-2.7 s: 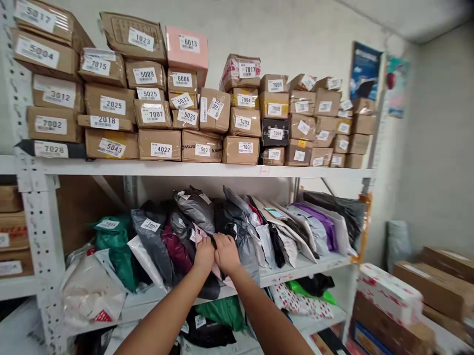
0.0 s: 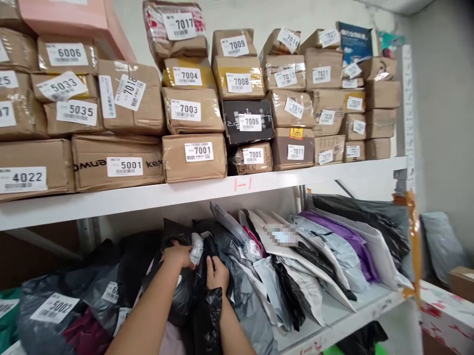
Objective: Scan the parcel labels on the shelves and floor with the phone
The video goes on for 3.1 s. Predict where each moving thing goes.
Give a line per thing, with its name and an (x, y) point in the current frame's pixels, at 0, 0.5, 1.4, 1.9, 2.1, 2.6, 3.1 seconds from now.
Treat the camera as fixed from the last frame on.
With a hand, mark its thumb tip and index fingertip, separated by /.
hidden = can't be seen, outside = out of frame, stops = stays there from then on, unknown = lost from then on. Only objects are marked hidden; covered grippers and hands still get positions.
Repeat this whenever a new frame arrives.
smartphone: (282, 236) (276, 232) outside hidden hidden hidden hidden
black plastic mailer bag: (207, 294) (205, 297) (215, 317) stops
right hand: (205, 257)/(205, 268) (274, 232)/(279, 227) outside unknown

